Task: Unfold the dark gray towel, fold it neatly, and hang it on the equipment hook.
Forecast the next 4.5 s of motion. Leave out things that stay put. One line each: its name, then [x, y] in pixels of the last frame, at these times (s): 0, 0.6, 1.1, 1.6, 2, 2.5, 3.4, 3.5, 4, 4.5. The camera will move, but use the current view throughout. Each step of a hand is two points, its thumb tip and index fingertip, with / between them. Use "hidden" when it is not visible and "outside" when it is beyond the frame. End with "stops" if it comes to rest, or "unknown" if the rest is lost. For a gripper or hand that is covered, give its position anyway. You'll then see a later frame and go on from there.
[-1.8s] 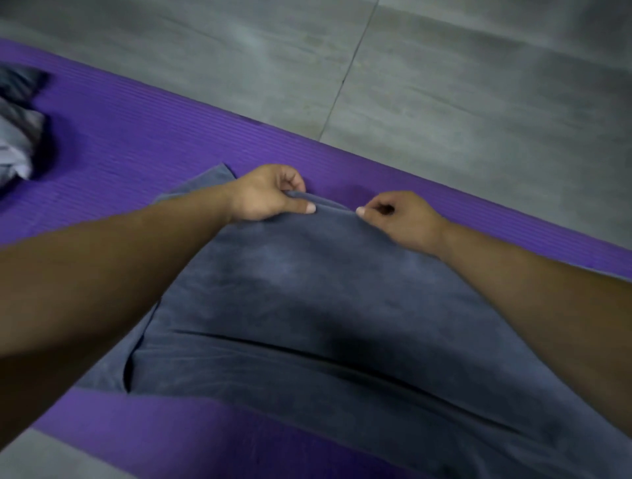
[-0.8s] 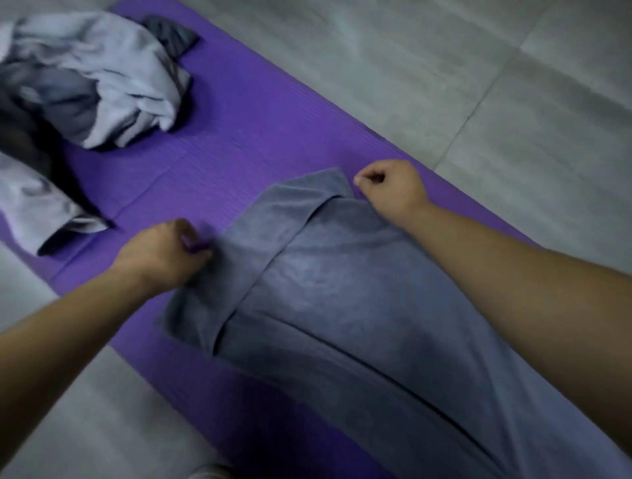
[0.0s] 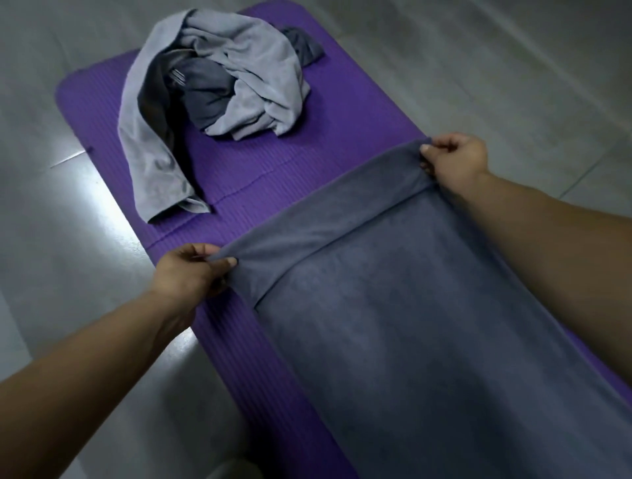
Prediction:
dark gray towel: [434, 341] [535, 468] outside outside outside outside outside outside outside outside
left hand: [236, 262]/[228, 257] [378, 422]/[366, 388] outside outside outside outside outside outside [340, 442]/[351, 455] outside
right hand: [423, 149]/[428, 150] [537, 211]/[553, 220] outside outside outside outside [621, 354]/[623, 368] [610, 347]/[618, 363] [564, 284]/[573, 292] outside

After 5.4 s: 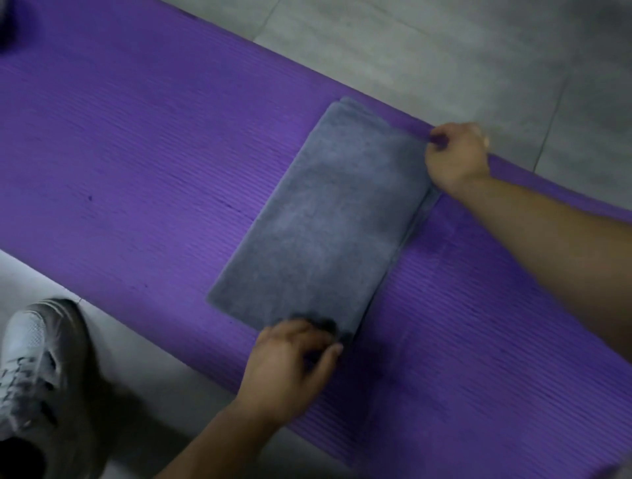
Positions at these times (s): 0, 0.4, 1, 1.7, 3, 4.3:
dark gray towel: [331, 222] [332, 231] [338, 233] [284, 196] [290, 202] [286, 208]
left hand: [338, 345]/[332, 342] [327, 310]/[295, 264] [267, 287]/[249, 253] [178, 240]/[173, 250] [237, 252]/[234, 238] [201, 266]/[197, 279]
right hand: [433, 145]/[428, 142] [344, 211]/[346, 174] [326, 151]/[326, 137] [293, 81]/[295, 77] [282, 154]/[285, 129] [268, 186]/[271, 162]

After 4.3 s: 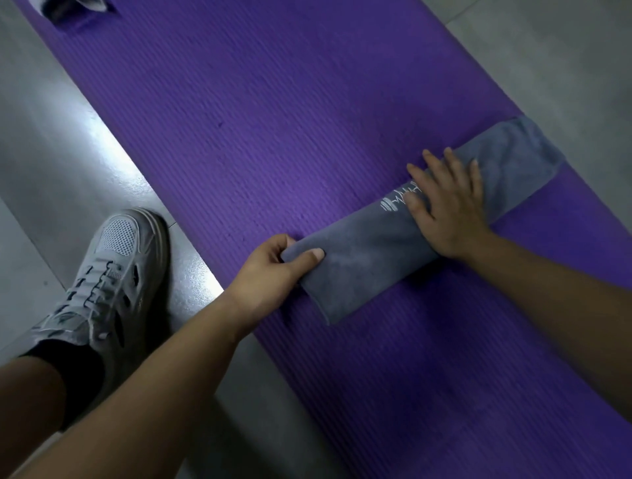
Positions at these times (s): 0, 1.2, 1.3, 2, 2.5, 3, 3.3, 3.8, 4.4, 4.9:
dark gray towel: [415, 222] [424, 217] [423, 220] [416, 226] [435, 228] outside outside outside [622, 345] [485, 300]
left hand: [319, 250]/[307, 260] [405, 269]/[379, 219] [406, 268]/[381, 218] [413, 196]/[411, 178] [456, 201]/[444, 199] outside outside outside outside [537, 269]/[482, 261]
right hand: [409, 192]/[414, 166] [470, 153]/[502, 120] [470, 150]/[504, 119] [454, 226]/[466, 204] [475, 242]/[514, 226] outside outside outside outside [555, 288]/[571, 280]

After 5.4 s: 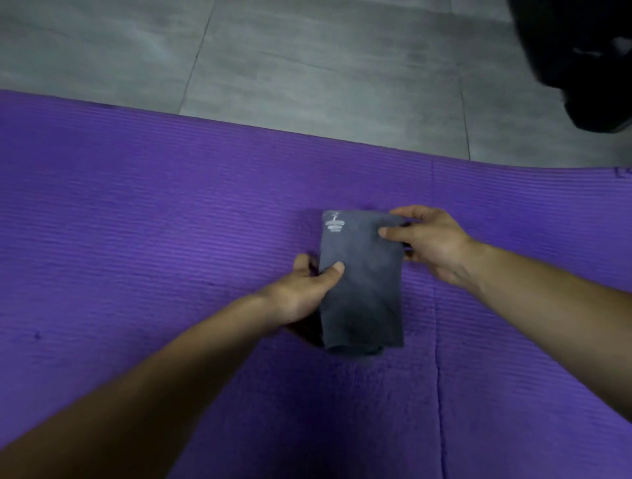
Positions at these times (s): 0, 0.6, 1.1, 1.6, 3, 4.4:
dark gray towel: [362, 279] [358, 290] [356, 287] [341, 69] hidden hidden
left hand: [343, 262]/[325, 270] [376, 302]/[341, 243] [350, 274]/[315, 234] unknown
right hand: [378, 232]/[384, 217] [371, 245]/[375, 230] [370, 236]/[378, 222] unknown

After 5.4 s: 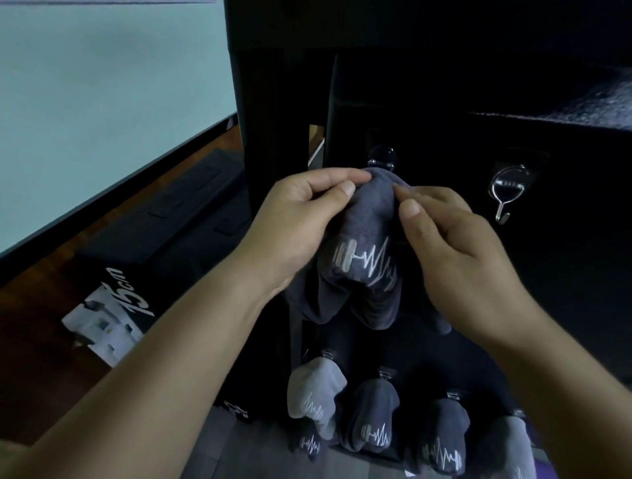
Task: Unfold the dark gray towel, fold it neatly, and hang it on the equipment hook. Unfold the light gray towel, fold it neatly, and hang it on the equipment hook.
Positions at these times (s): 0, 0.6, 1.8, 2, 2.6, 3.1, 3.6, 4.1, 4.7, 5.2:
dark gray towel: [365, 252] [367, 255] [362, 268] [362, 268] hidden hidden hidden hidden hidden hidden
left hand: [349, 186]/[369, 178] [353, 216]/[351, 182] outside/[378, 466] outside outside unknown
right hand: [410, 202]/[385, 184] [388, 233]/[391, 187] outside outside outside unknown

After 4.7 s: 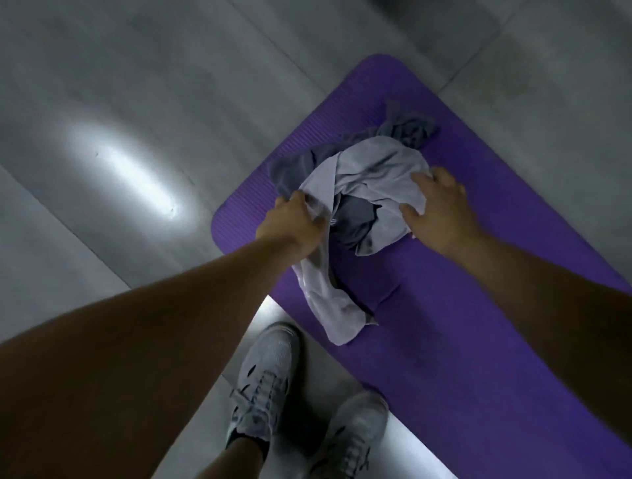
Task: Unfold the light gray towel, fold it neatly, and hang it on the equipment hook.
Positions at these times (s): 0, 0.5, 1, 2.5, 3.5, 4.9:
light gray towel: [355, 212] [359, 221] outside outside outside outside
left hand: [325, 211]/[303, 198] [326, 199]/[315, 216] outside outside outside outside
right hand: [401, 207]/[414, 178] [409, 191]/[408, 202] outside outside outside outside

